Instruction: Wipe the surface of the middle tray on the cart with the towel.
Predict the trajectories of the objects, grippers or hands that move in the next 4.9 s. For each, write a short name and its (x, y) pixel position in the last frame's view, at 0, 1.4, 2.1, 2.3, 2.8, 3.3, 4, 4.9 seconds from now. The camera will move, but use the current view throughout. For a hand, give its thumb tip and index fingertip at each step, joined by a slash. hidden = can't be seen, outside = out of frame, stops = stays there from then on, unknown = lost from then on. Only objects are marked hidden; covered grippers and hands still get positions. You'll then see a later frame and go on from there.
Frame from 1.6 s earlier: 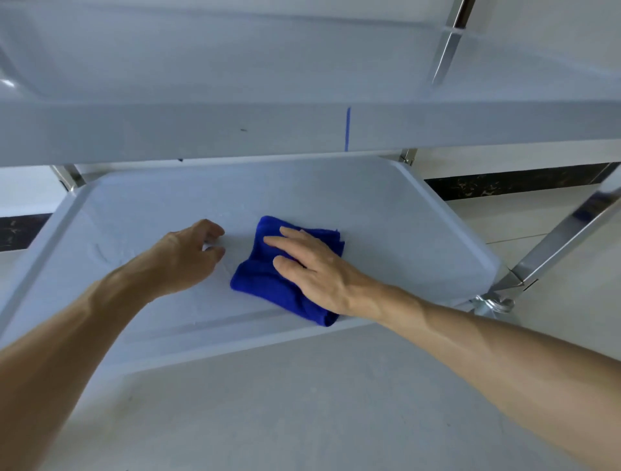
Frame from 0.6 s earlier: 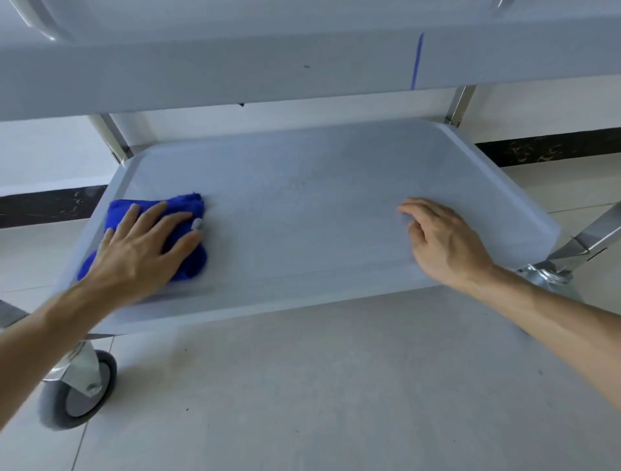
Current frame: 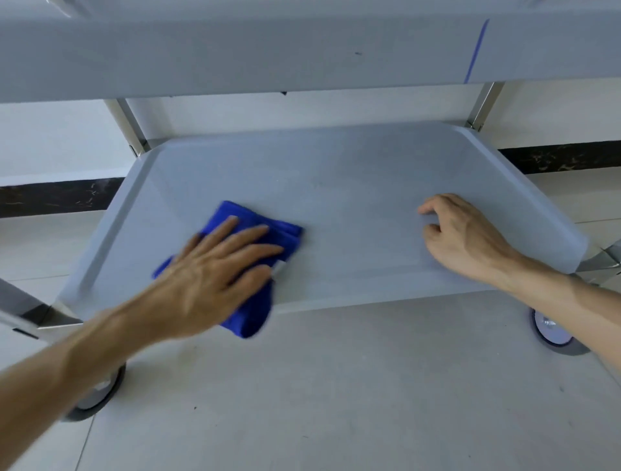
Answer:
blue towel: (238, 265) (311, 220) (326, 179) (291, 184) (289, 148) (252, 156) (172, 234) (174, 162)
left hand: (265, 266)/(280, 245) (349, 230)/(351, 207) (364, 184)/(363, 168) (317, 191)/(324, 175) (320, 146)/(317, 134) (283, 158)/(282, 146) (209, 234)/(216, 207) (210, 158)/(205, 149)
right hand: (434, 226)/(423, 213) (406, 224)/(414, 204) (402, 223)/(410, 207) (400, 222)/(409, 210) (401, 219)/(410, 209) (400, 222)/(408, 207) (393, 224)/(403, 212) (319, 231)/(319, 208)

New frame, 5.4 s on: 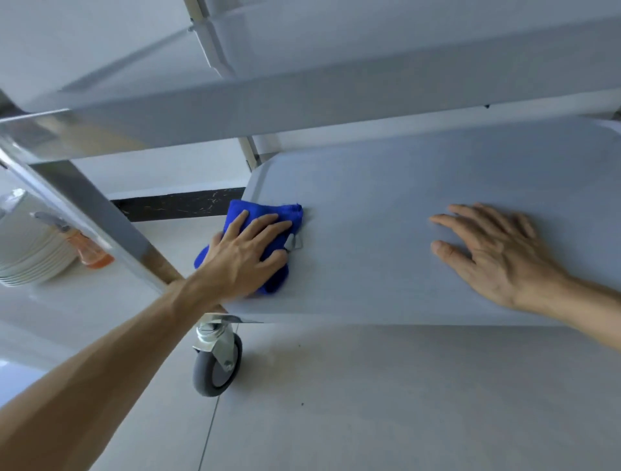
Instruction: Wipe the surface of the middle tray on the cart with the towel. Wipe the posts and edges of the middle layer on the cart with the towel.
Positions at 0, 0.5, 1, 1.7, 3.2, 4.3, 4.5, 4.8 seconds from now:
blue towel: (252, 246) (345, 296) (274, 292) outside (166, 296) (419, 257) (397, 263) (382, 267)
left hand: (282, 248)/(288, 221) (353, 356)/(365, 272) (280, 333)/(299, 278) outside (199, 294)/(160, 270) (452, 290)/(420, 202) (393, 270)/(355, 204) (364, 253)/(357, 214)
right hand: (440, 248)/(436, 218) (439, 248)/(436, 218) (440, 248)/(436, 218) (443, 250)/(447, 234) (334, 277)/(328, 245) (512, 214)/(501, 207) (425, 214)/(419, 197) (375, 279)/(364, 240)

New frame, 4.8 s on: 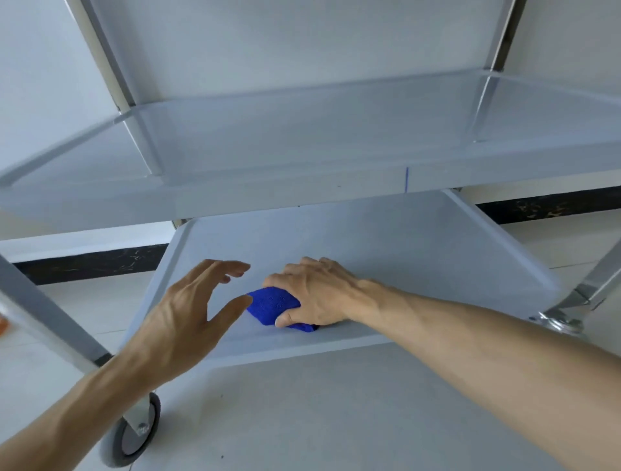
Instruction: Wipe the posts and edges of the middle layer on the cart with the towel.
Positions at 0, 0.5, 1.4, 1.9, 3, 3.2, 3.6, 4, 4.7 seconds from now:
blue towel: (279, 308) (467, 285) outside (620, 276) outside (605, 288) outside outside outside
left hand: (250, 298)/(249, 268) (507, 235)/(525, 208) (617, 140)/(610, 126) (620, 144)/outside (619, 145)/(615, 121) (620, 147)/(619, 120) (612, 151)/(618, 126) (606, 168)/outside outside
right hand: (274, 319)/(267, 286) (447, 278)/(445, 248) outside (593, 261)/outside outside (576, 273)/(620, 266) (598, 292)/(617, 280) outside outside

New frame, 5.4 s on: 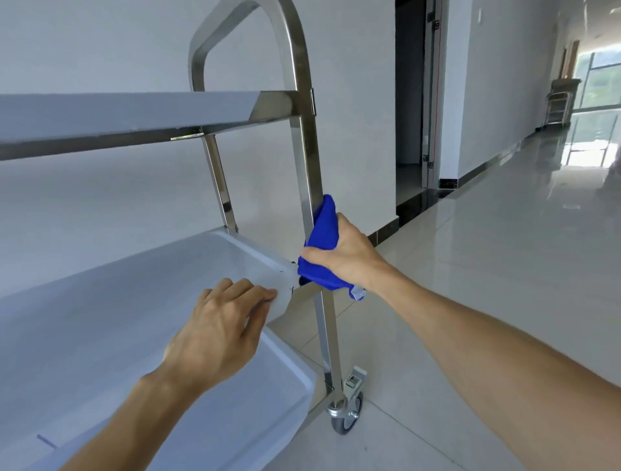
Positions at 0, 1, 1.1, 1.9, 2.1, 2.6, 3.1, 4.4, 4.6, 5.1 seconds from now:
blue towel: (325, 249) outside outside hidden hidden outside hidden hidden hidden hidden
right hand: (299, 251)/(316, 234) outside outside unknown

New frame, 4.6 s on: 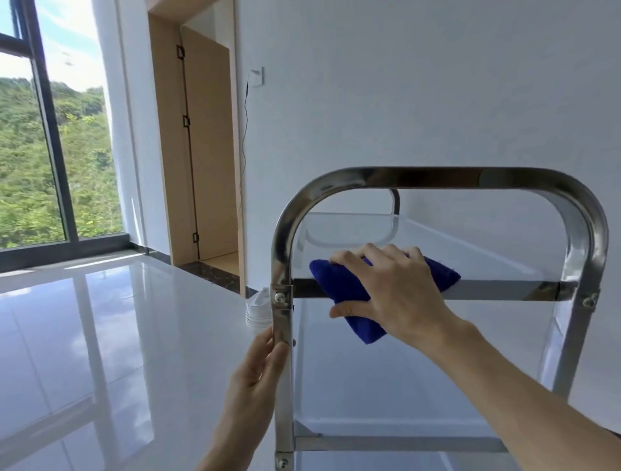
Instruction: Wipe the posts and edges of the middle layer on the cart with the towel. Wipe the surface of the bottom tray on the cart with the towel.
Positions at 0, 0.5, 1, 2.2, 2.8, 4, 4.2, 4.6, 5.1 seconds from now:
blue towel: (374, 286) (396, 290) (347, 281) (493, 296) (372, 445) outside outside outside outside
left hand: (285, 348)/(295, 323) (282, 345)/(295, 326) (283, 347)/(292, 327) (285, 346)/(295, 327) (306, 405)/(297, 401) outside/(270, 425) outside/(278, 442) outside/(283, 444) (282, 470)/(272, 451)
right hand: (326, 309)/(337, 260) (355, 300)/(354, 257) (312, 296)/(310, 258) (461, 303)/(462, 268) (356, 440)/(345, 414) outside outside outside outside

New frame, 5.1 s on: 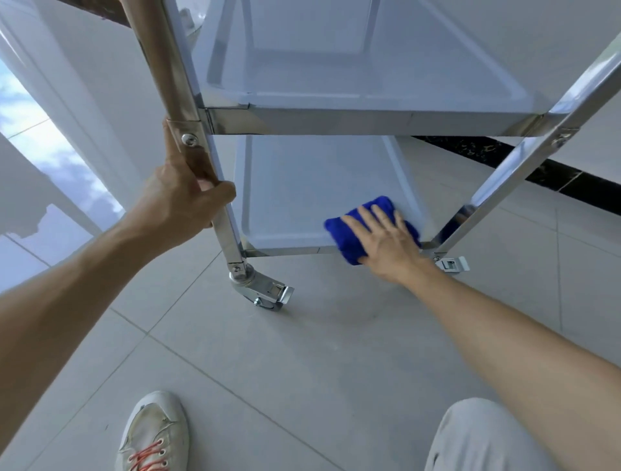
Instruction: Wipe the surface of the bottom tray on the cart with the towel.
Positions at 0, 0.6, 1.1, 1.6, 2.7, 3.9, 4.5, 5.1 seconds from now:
blue towel: (369, 230) (392, 246) (572, 221) (582, 99) outside (390, 240) (376, 264) (510, 220)
left hand: (227, 184)/(210, 167) (226, 214)/(186, 166) (416, 134)/(432, 58) (409, 153)/(433, 59) (381, 159)/(393, 89) (296, 142)/(355, 75) (282, 142)/(339, 83) outside
right hand: (360, 254)/(349, 211) (392, 257)/(380, 231) (554, 219)/(582, 182) (543, 87)/(614, 46) outside (370, 227)/(396, 227) (357, 268)/(375, 250) (494, 198)/(506, 185)

